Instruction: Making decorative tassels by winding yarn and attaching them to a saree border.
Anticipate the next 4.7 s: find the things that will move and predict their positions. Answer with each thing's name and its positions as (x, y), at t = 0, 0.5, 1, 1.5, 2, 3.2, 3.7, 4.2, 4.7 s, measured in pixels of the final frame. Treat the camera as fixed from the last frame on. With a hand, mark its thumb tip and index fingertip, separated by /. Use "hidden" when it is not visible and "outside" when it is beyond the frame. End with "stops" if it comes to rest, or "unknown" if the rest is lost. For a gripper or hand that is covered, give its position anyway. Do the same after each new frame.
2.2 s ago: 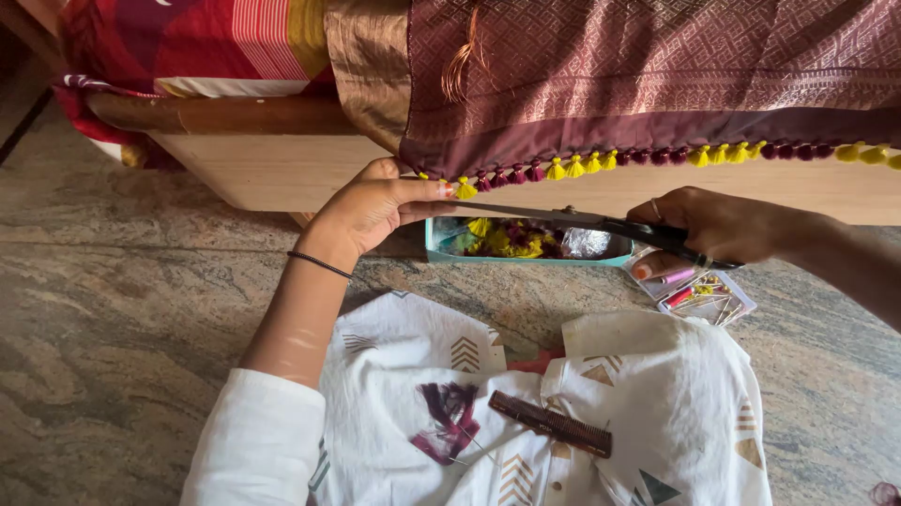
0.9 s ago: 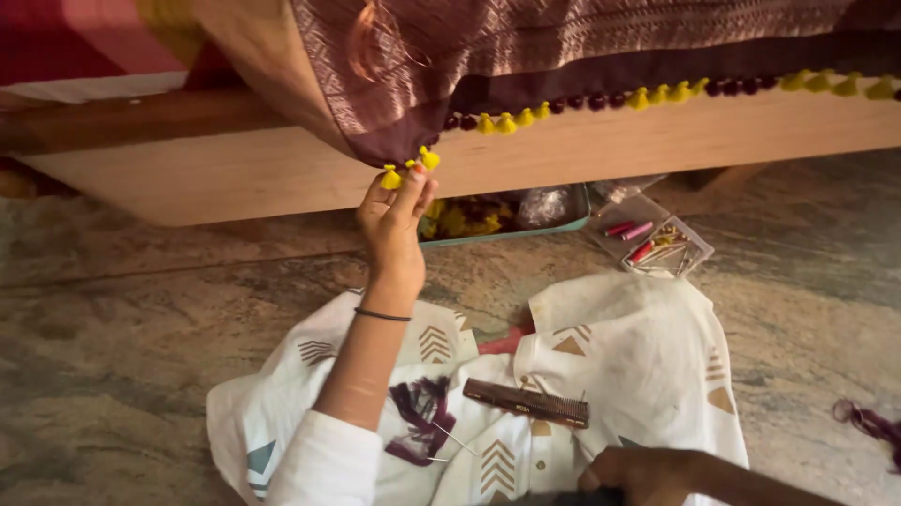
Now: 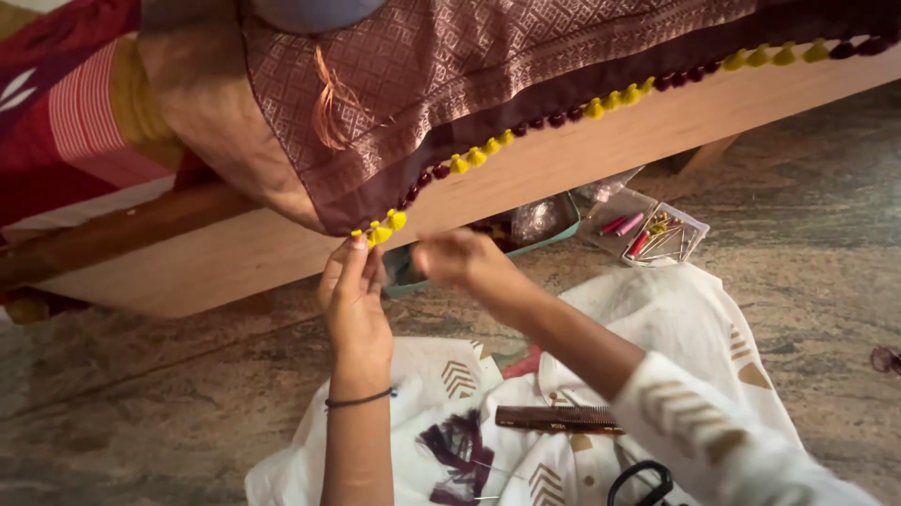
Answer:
yellow yarn bundle: hidden hidden outside outside outside outside outside (698, 414) (674, 385)
maroon saree with tassel border: (472, 70) (462, 65) (489, 100) hidden hidden hidden (474, 138) stops
left hand: (358, 245)/(359, 237) (337, 254)/(340, 236) (320, 228)/(316, 220) (398, 295)/(400, 290) (447, 297)/(450, 291) unknown
right hand: (424, 260)/(418, 242) (397, 251)/(416, 210) (633, 326)/(640, 323) outside outside outside outside (686, 394)/(673, 382) (844, 403)/(855, 401)

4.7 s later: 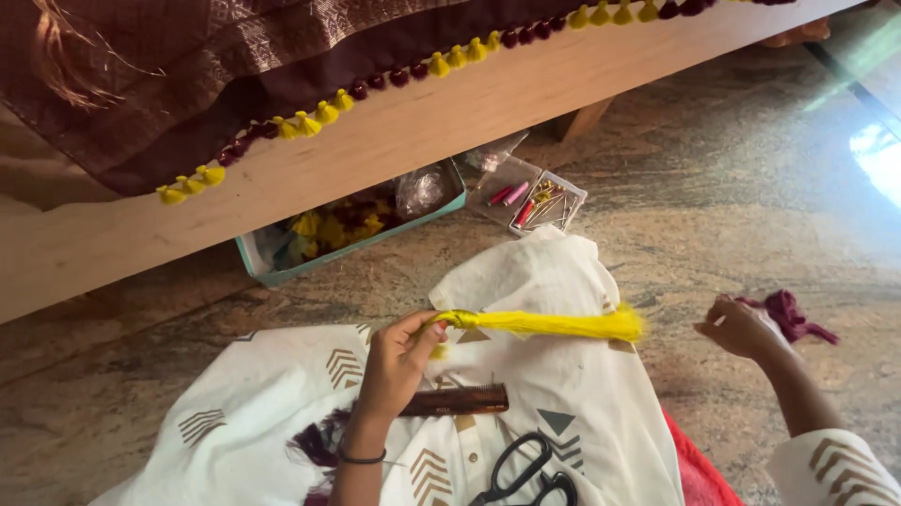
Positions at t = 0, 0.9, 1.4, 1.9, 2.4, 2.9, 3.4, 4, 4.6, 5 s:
yellow yarn bundle: (535, 323) (543, 307) (533, 307) (543, 302) (525, 301) (532, 302) (527, 295) (476, 300) (435, 306) (466, 258)
left hand: (440, 326)/(450, 318) (437, 325)/(440, 318) (440, 323)/(438, 310) (447, 320)/(435, 313) (440, 317)/(434, 313) (432, 322)/(432, 317) (430, 303)/(431, 300) (431, 321)/(432, 316) (369, 301)/(373, 306) (393, 338)/(382, 333)
right hand: (691, 325)/(699, 322) (468, 317)/(456, 302) (458, 314)/(444, 308) (469, 319)/(454, 305) (466, 319)/(453, 301) (468, 313)/(458, 308) (455, 313)/(447, 285) (478, 295)/(465, 283) (525, 328)/(525, 340) (555, 207)/(562, 223)

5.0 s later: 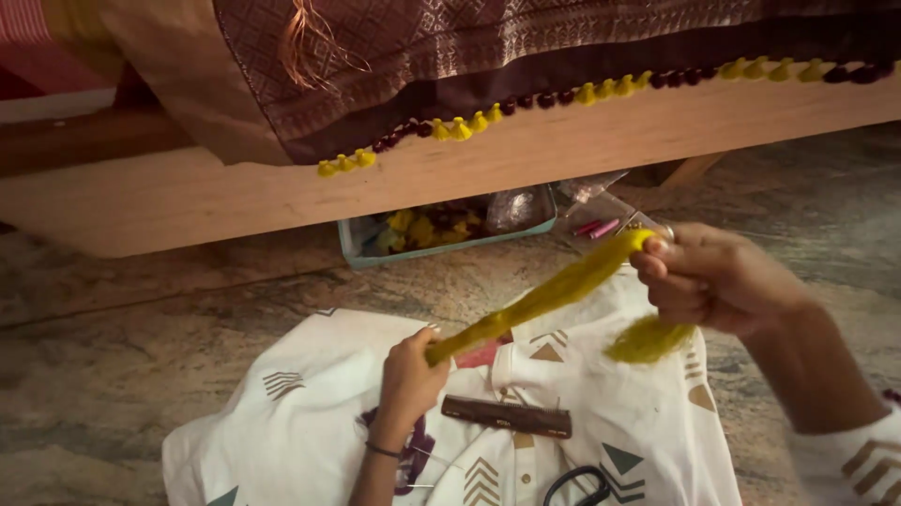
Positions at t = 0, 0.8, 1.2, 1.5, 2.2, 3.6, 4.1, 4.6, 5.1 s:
yellow yarn bundle: (549, 295) (541, 244) (520, 236) (549, 279) (431, 323) (420, 332) (462, 289) (430, 255) (445, 265)
left hand: (450, 353)/(441, 345) (543, 300)/(539, 295) (485, 345)/(486, 337) (450, 328)/(454, 323) (360, 265)/(405, 237) (339, 278)/(395, 241) (434, 211)/(515, 219) (482, 214)/(523, 204) (445, 190)/(490, 199)
right hand: (646, 262)/(652, 279) (576, 219)/(580, 254) (569, 185)/(576, 220) (526, 247)/(531, 274) (471, 354)/(478, 379) (474, 356)/(476, 376) (510, 341)/(503, 345) (489, 299)/(481, 279) (492, 266)/(487, 253)

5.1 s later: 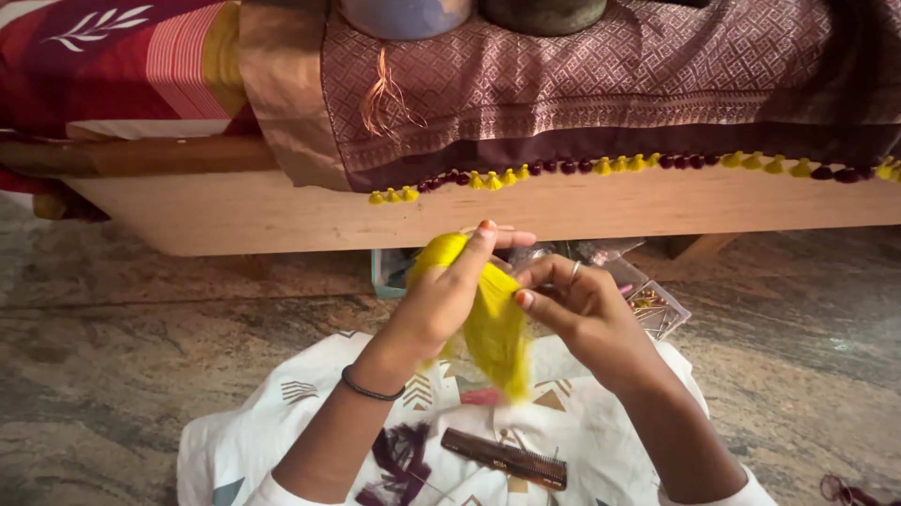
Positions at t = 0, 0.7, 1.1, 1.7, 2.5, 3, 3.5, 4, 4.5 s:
yellow yarn bundle: (476, 295) (451, 276) (442, 280) (432, 273) (429, 276) (425, 275) (429, 292) (417, 298) (386, 296)
left hand: (488, 229)/(524, 243) (481, 232)/(482, 221) (474, 230)/(480, 224) (452, 229)/(472, 224) (448, 234)/(464, 224) (455, 236)/(487, 262) (474, 252)/(503, 268) (472, 260)/(495, 267) (433, 237)/(460, 250)
right hand: (518, 302)/(515, 290) (496, 305)/(499, 300) (485, 304)/(482, 298) (484, 300)/(477, 302) (489, 300)/(483, 288) (505, 310)/(488, 308) (537, 463)/(477, 435) (516, 475)/(466, 451) (535, 484)/(516, 470)

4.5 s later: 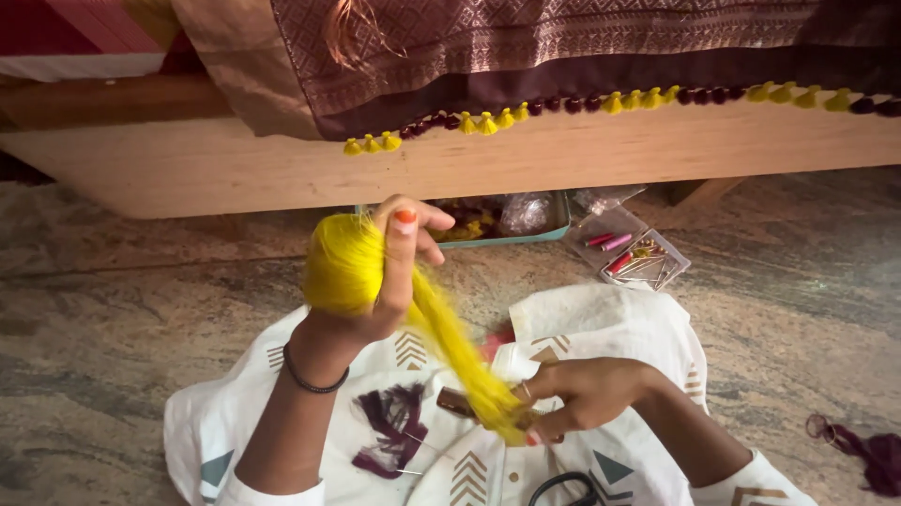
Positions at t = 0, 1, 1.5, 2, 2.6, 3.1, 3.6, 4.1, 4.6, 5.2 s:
yellow yarn bundle: (369, 274) (407, 268) (310, 260) (304, 263) (387, 260) (370, 239) (372, 226) (369, 224) (372, 220) (379, 227)
left hand: (411, 210)/(444, 222) (471, 213)/(486, 197) (312, 178)/(350, 183) (303, 180)/(337, 190) (414, 184)/(444, 206) (415, 163)/(471, 195) (405, 155)/(460, 192) (401, 155)/(452, 189) (398, 159)/(450, 186) (409, 164)/(454, 194)
right hand: (536, 455)/(516, 442) (468, 277)/(445, 261) (514, 319)/(505, 323) (579, 327)/(568, 327) (469, 289)/(449, 259) (439, 274)/(435, 266) (426, 249)/(425, 242) (447, 241)/(447, 233) (460, 217)/(448, 215) (462, 245)/(461, 235)

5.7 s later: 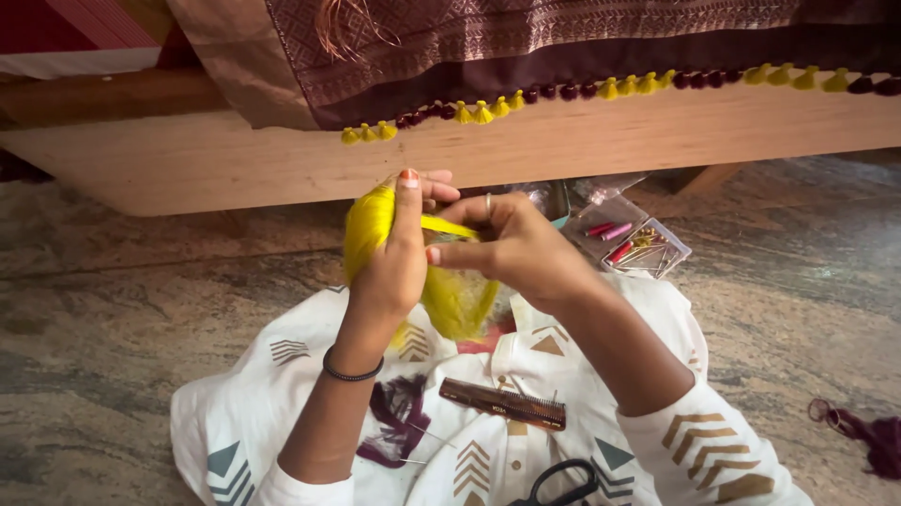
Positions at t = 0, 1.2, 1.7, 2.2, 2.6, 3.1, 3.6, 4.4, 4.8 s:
yellow yarn bundle: (376, 232) (383, 233) (404, 267) (405, 292) (384, 303) (370, 300) (356, 292) (436, 306) (400, 275)
left hand: (405, 172)/(450, 202) (405, 182)/(457, 199) (444, 206)/(486, 251) (476, 246)/(495, 270) (437, 229)/(460, 238) (411, 212)/(432, 226) (392, 204)/(411, 221) (480, 239)/(490, 244) (322, 224)/(331, 200)
right hand: (435, 251)/(430, 236) (517, 282)/(503, 303) (598, 438)/(539, 395) (539, 479)/(488, 431) (536, 478)/(502, 435) (533, 490)/(479, 432) (534, 475)/(485, 420) (498, 322)/(477, 305) (568, 333)/(556, 338)

